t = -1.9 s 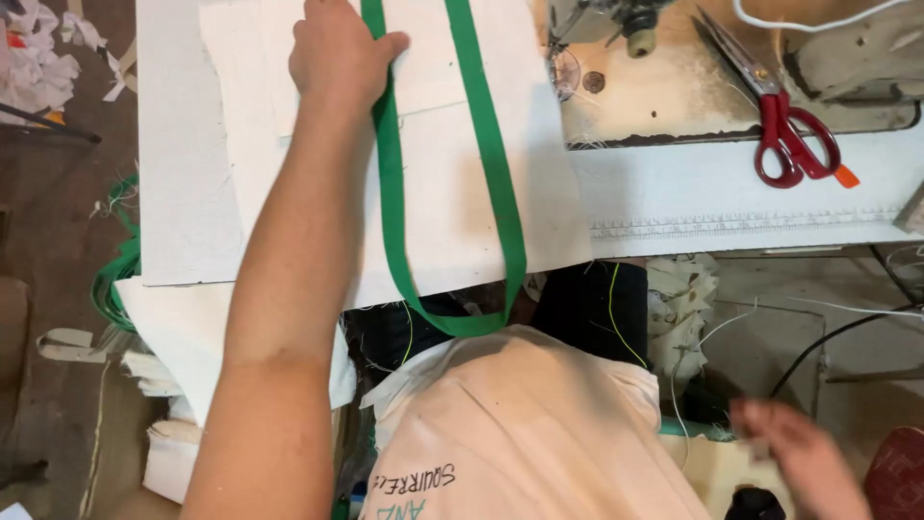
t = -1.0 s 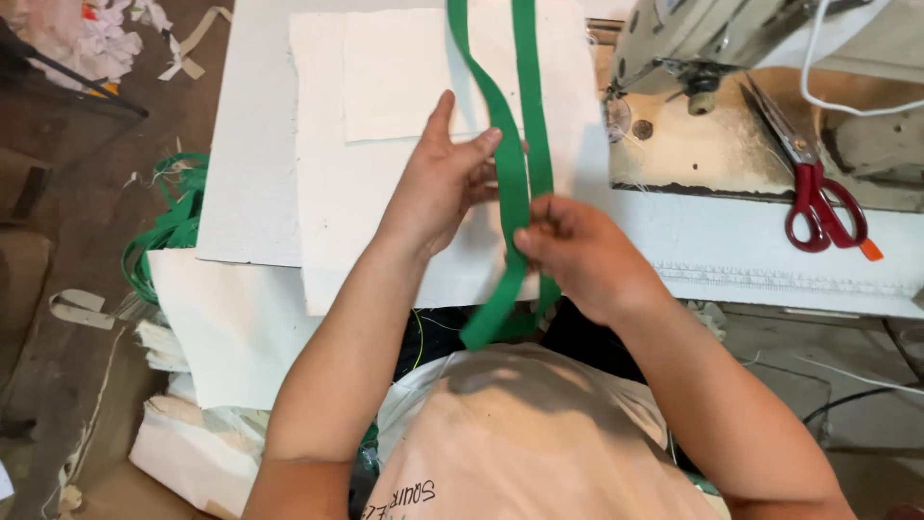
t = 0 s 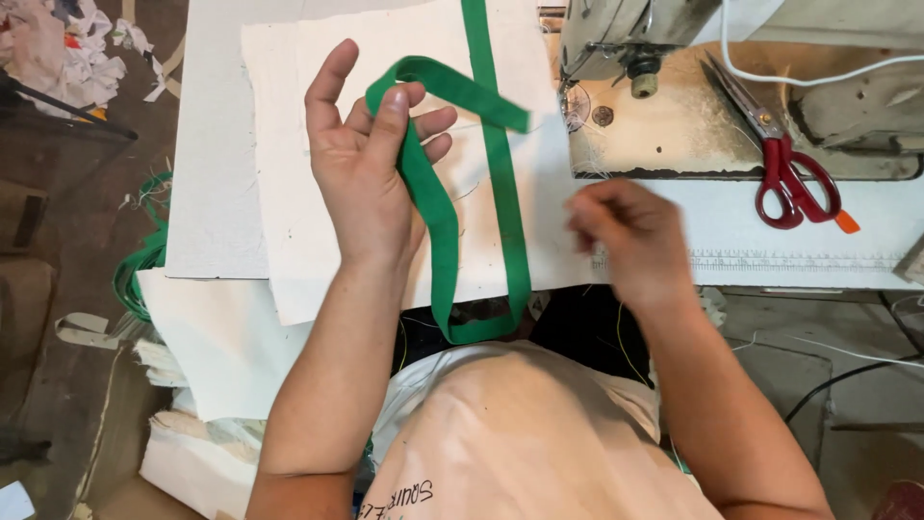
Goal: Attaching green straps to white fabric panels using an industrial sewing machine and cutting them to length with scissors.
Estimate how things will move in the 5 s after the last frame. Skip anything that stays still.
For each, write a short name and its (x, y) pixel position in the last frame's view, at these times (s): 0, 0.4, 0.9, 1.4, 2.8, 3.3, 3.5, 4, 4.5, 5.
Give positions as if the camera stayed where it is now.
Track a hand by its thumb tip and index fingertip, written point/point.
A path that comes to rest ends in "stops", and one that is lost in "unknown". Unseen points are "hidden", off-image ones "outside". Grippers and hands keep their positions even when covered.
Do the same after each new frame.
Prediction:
green strap: (437, 209) (450, 184) (480, 160) (482, 154) (480, 152) (481, 152) (483, 146) (488, 167) stops
orange tailor's chalk: (846, 222) (846, 222) (846, 222) (846, 222) (846, 222) (846, 222) (846, 222) (855, 211) (496, 206) (477, 215)
left hand: (409, 92)/(361, 52) (398, 53)/(390, 14) (439, 33)/(422, 15) (444, 18)/outside (464, 48)/(460, 15) unknown
right hand: (567, 204)/(569, 210) (497, 272)/(509, 280) (503, 244)/(501, 251) (497, 257)/(493, 253) (498, 265)/(489, 255) (499, 269)/(490, 254) (500, 272)/(485, 253) (849, 218)/(853, 204) (510, 210)/(501, 205) (494, 217)/(484, 216)

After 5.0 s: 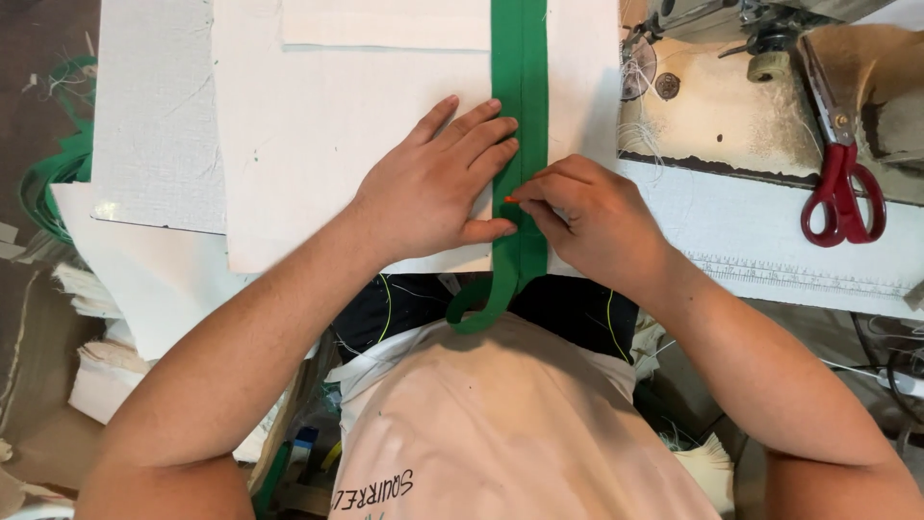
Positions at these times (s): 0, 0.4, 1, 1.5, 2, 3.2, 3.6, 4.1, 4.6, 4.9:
green strap: (523, 137) (524, 137) (513, 167) (467, 220) (587, 214) (558, 221) (579, 223) (578, 217) stops
white fabric panel with pocket: (416, 94) (416, 94) (425, 114) (436, 197) (556, 191) (628, 209) (664, 214) (673, 207) stops
orange tailor's chalk: (513, 199) (535, 185) (812, 230) (812, 230) (798, 222) (918, 251) stops
left hand: (516, 226)/(511, 146) (513, 227)/(511, 146) (531, 109)/(518, 31) (490, 245)/(492, 175) (599, 257)/(612, 191) (566, 246)/(575, 194) (587, 251)/(594, 195) (536, 163)/(522, 150) (513, 171)/(543, 138) (538, 181)/(529, 109)
right hand: (526, 199)/(516, 198) (566, 195)/(552, 190) (535, 115)/(530, 70) (528, 245)/(553, 177) (785, 242)/(800, 209) (640, 205)/(668, 145) (619, 200)/(631, 142) (588, 196)/(585, 156) (586, 198)/(587, 163) (591, 200)/(590, 163)

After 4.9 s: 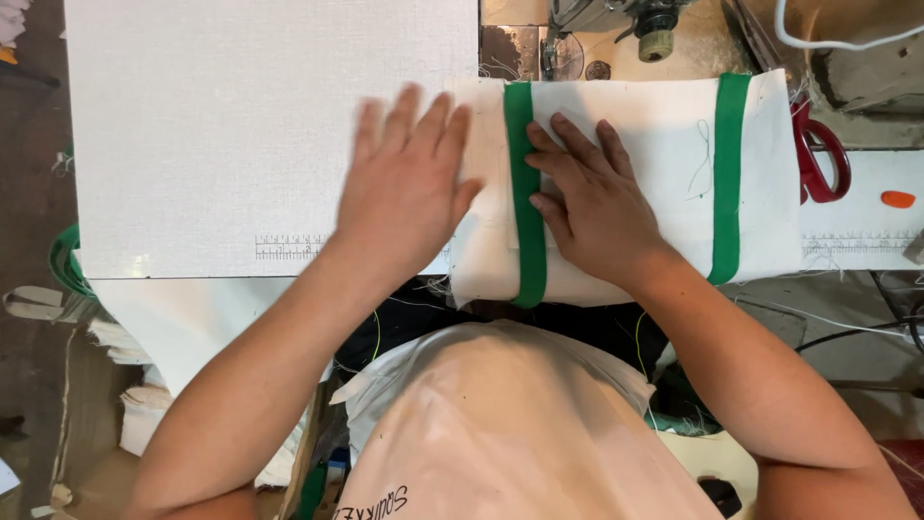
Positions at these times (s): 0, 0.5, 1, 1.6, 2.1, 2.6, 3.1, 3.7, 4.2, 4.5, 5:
white fabric panel with pocket: (624, 191) (618, 189) (619, 188) (632, 179) (637, 173) (635, 178) (634, 185) stops
left hand: (480, 188)/(462, 121) (521, 189)/(514, 132) (518, 175)/(518, 116) (527, 167)/(527, 106) (534, 158)/(536, 97) (539, 155)/(540, 86) (540, 160)/(538, 87) (537, 166)/(538, 93) (538, 171)/(538, 90) (535, 298)/(499, 285) (548, 327)/(546, 330)
right hand: (539, 198)/(533, 163) (532, 197)/(532, 159) (530, 194)/(532, 153) (536, 190)/(535, 147) (544, 178)/(543, 136) (547, 174)/(544, 127) (547, 174)/(545, 121) (911, 136)/outside outside (636, 214)/(643, 152) (560, 256)/(557, 216)

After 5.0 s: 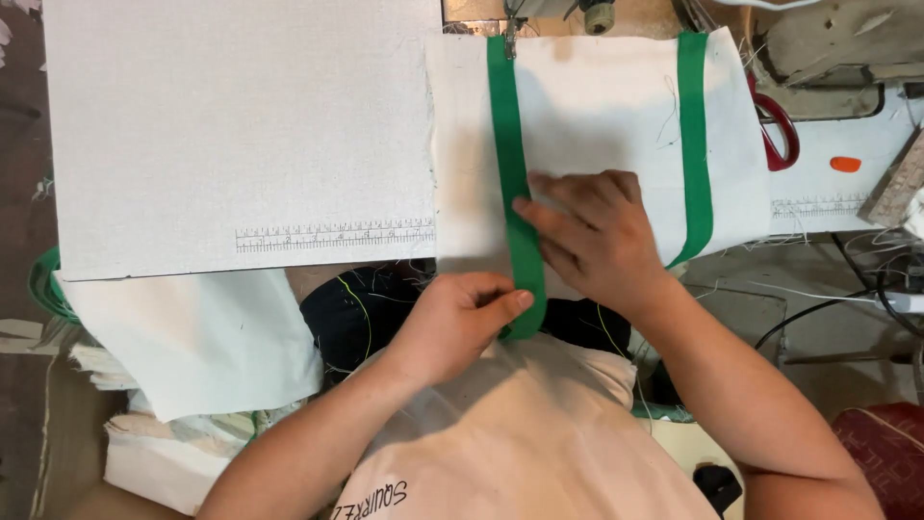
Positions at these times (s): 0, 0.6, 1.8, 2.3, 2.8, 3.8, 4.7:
green strap: (515, 195) (500, 188) (506, 162) (493, 156) (524, 175) (506, 163) (515, 159)
white fabric panel with pocket: (595, 156) (593, 157) (599, 133) (592, 125) (601, 135) (605, 131) (615, 120)
left hand: (527, 299)/(526, 303) (458, 151)/(486, 124) (508, 148)/(500, 77) (500, 310)/(467, 302) (558, 338)/(531, 363) (508, 165)/(494, 113) (524, 312)/(523, 306)
right hand: (534, 229)/(527, 188) (519, 227)/(498, 225) (514, 196)/(512, 135) (608, 55)/(625, 2) (544, 186)/(526, 180) (516, 211)/(518, 151) (592, 197)/(568, 182)

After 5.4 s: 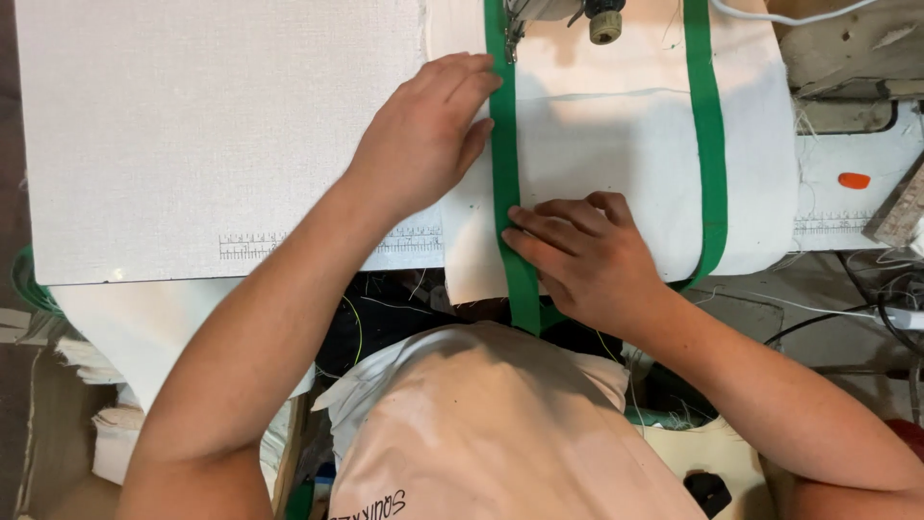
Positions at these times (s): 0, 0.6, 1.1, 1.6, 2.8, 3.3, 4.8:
green strap: (505, 166) (508, 155) (506, 117) (506, 128) (504, 126) (505, 118) (504, 100)
white fabric panel with pocket: (609, 123) (609, 114) (610, 97) (608, 93) (611, 93) (613, 84) (609, 79)
left hand: (482, 123)/(494, 86) (504, 172)/(495, 115) (503, 124)/(496, 62) (493, 225)/(477, 139) (489, 208)/(481, 144) (507, 182)/(494, 114) (502, 195)/(497, 118)
right hand: (548, 246)/(512, 234) (531, 266)/(513, 239) (523, 244)/(508, 193) (540, 230)/(517, 215) (528, 245)/(510, 228) (514, 255)/(511, 194) (516, 239)/(515, 176)

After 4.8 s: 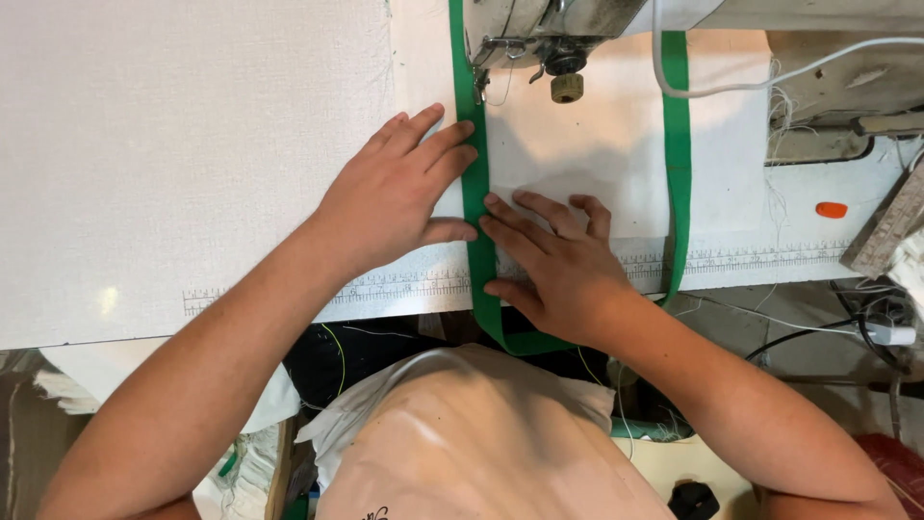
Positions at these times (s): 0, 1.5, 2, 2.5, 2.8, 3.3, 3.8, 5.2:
green strap: (472, 144) (472, 126) (466, 121) (462, 109) (385, 133) (316, 133) (314, 126) (310, 110)
white fabric panel with pocket: (577, 123) (593, 88) (581, 94) (532, 115) (332, 76) (320, 66) (328, 65) (319, 51)
left hand: (474, 238)/(466, 160) (471, 148)/(464, 53) (466, 146)/(461, 52) unknown

